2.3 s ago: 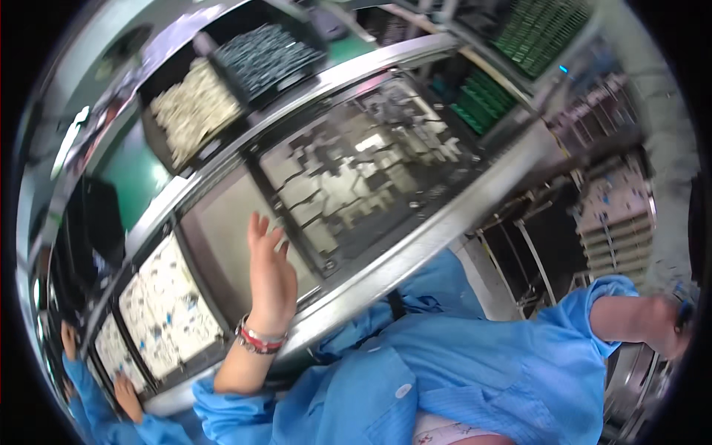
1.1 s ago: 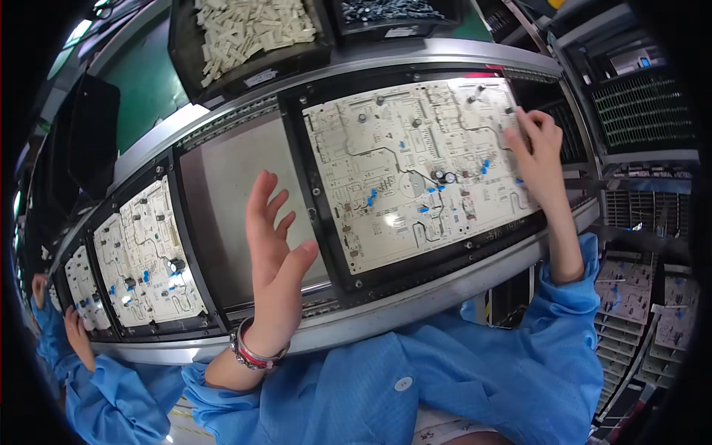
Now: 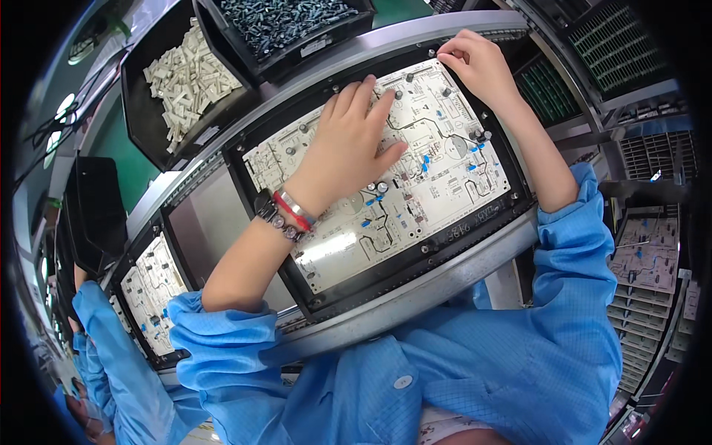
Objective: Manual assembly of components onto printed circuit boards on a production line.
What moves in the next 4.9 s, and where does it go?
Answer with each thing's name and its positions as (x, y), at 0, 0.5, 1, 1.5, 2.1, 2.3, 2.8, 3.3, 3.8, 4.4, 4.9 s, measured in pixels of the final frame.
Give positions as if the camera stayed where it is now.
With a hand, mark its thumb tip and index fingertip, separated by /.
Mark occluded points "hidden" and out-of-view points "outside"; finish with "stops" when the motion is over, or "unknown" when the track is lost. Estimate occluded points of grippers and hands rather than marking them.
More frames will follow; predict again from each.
left hand: (400, 145)/(389, 93) (397, 154)/(388, 97) (399, 163)/(383, 96) (343, 210)/(355, 172) (307, 298)/(312, 277) (305, 288)/(310, 270) (438, 258)/(460, 216) (449, 246)/(455, 208) (244, 155)/(243, 134) (237, 169)/(234, 161) (239, 76)/(247, 71)
right hand: (442, 57)/(442, 52) (439, 52)/(440, 48) (429, 58)/(435, 54) (442, 233)/(418, 213) (431, 230)/(416, 225) (469, 174)/(451, 159) (497, 194)/(486, 179) (457, 124)/(436, 108) (322, 93)/(315, 88) (337, 1)/outside (343, 3)/outside

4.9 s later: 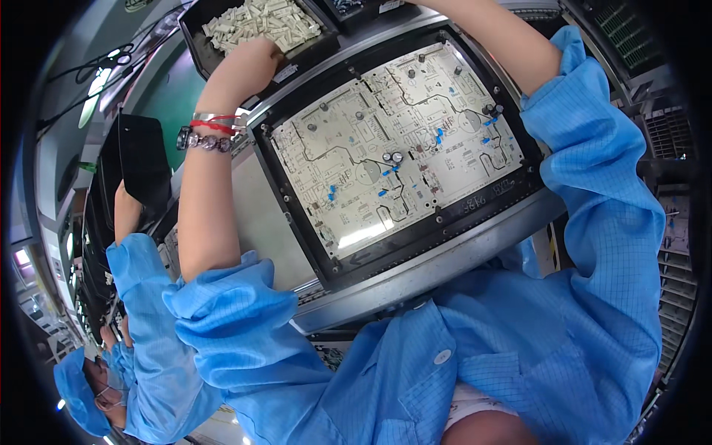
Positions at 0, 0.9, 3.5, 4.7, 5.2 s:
small white plastic connector: hidden (280, 152) (376, 143) hidden hidden
left hand: (270, 58)/(277, 54) (274, 147)/(277, 132) (378, 152)/(372, 144) outside (369, 123)/(375, 111)
right hand: outside (360, 211)/(352, 208) outside (447, 49)/(432, 45) (459, 168)/(450, 157)

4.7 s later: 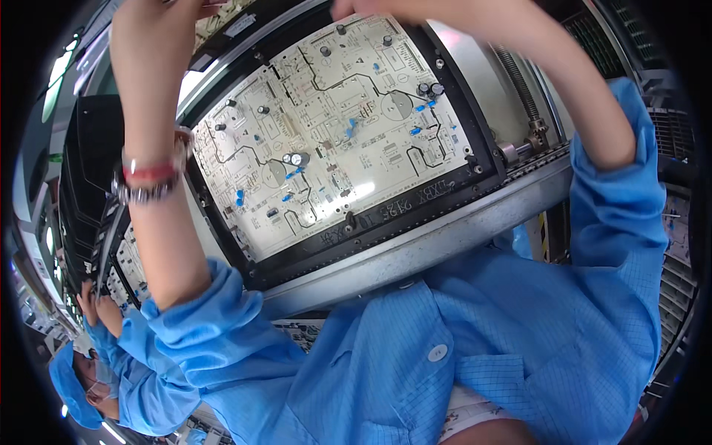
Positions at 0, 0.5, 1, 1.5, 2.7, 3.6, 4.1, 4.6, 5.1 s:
black board carrier pallet: (320, 145) (320, 145) (320, 145) (320, 145) (320, 145) (320, 145) (310, 152) (287, 165) (280, 159)
small white plastic connector: hidden (270, 125) (270, 122) (290, 123) (320, 88) hidden hidden hidden hidden
small dark electronic component: hidden hidden (396, 192) (379, 146) hidden hidden hidden hidden hidden
left hand: outside (254, 120)/(272, 98) (261, 137)/(277, 103) (281, 140)/(297, 106) (320, 109)/(308, 72) (394, 79)/(392, 46) (413, 84)/(420, 57) (266, 332)/(243, 324) (315, 336)/(306, 347)
right hand: outside (391, 160)/(376, 148) (413, 184)/(401, 178) (392, 152)/(383, 142) (395, 153)/(380, 143) outside (449, 44)/(462, 52) (426, 64)/(453, 61) outside/(445, 27)

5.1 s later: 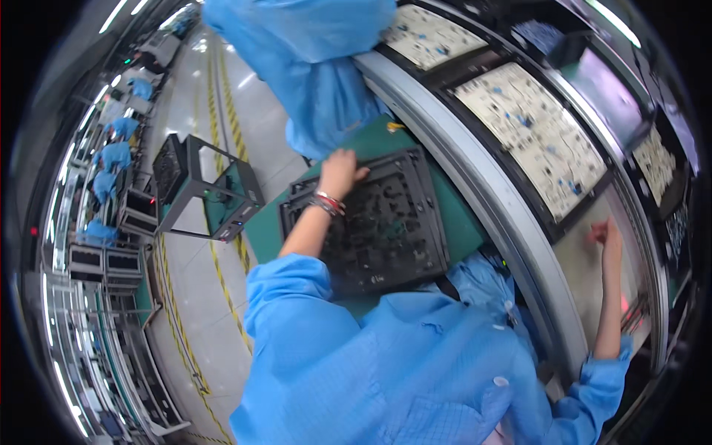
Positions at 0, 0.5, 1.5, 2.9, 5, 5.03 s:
black board carrier pallet: (369, 226) (369, 226) (370, 240) (383, 248) (608, 299) (608, 299)
left hand: (364, 168)/(350, 161) (353, 147)/(343, 147) (381, 180)/(367, 177) (362, 163)/(353, 152) (596, 221)/(601, 209) (596, 220)/(601, 209)
right hand: (612, 217)/(594, 229) (618, 220)/(601, 228) (615, 228)/(601, 237) (605, 241)/(593, 250) (632, 345)/(625, 339) (632, 345)/(625, 339)

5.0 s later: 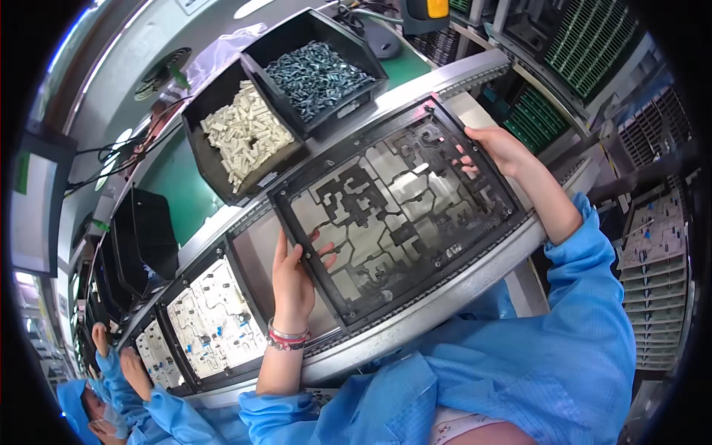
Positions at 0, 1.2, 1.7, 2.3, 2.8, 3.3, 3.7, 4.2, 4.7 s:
white printed circuit board: hidden hidden hidden (592, 147) (428, 192) (415, 198) (412, 199) (405, 202) (405, 202)
black board carrier pallet: (395, 211) (426, 185) (432, 189) (411, 202) stops
left hand: (295, 247)/(288, 224) (325, 228)/(308, 208) (330, 232)/(314, 212) (320, 260)/(286, 232) (318, 274)/(280, 240) (338, 277)/(298, 236) (363, 272)/(357, 228) (393, 206)/(381, 162) (390, 198)/(379, 162)

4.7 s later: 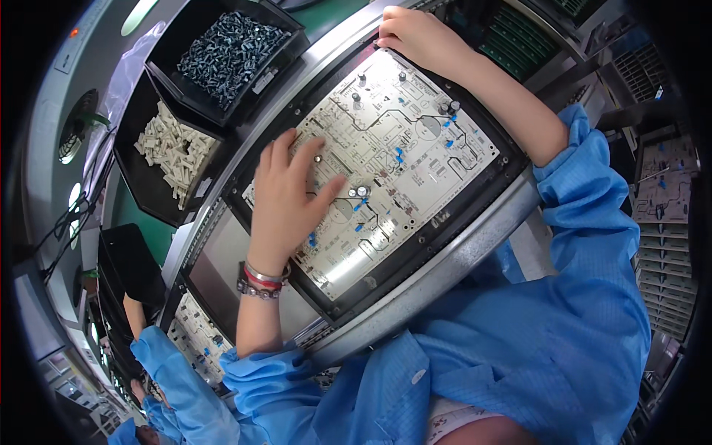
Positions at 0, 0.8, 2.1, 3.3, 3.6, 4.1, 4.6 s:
left hand: (339, 180)/(318, 140) (401, 141)/(372, 84) (325, 318)/(328, 287) (427, 220)/(446, 182) (426, 196)/(449, 160) (435, 200)/(457, 169) (432, 200)/(449, 169)
right hand: (386, 43)/(391, 39) (380, 44)/(386, 41) (428, 218)/(419, 211) (476, 165)/(460, 154) (479, 174)/(467, 155) (458, 140)/(446, 104) (455, 164)/(433, 131)

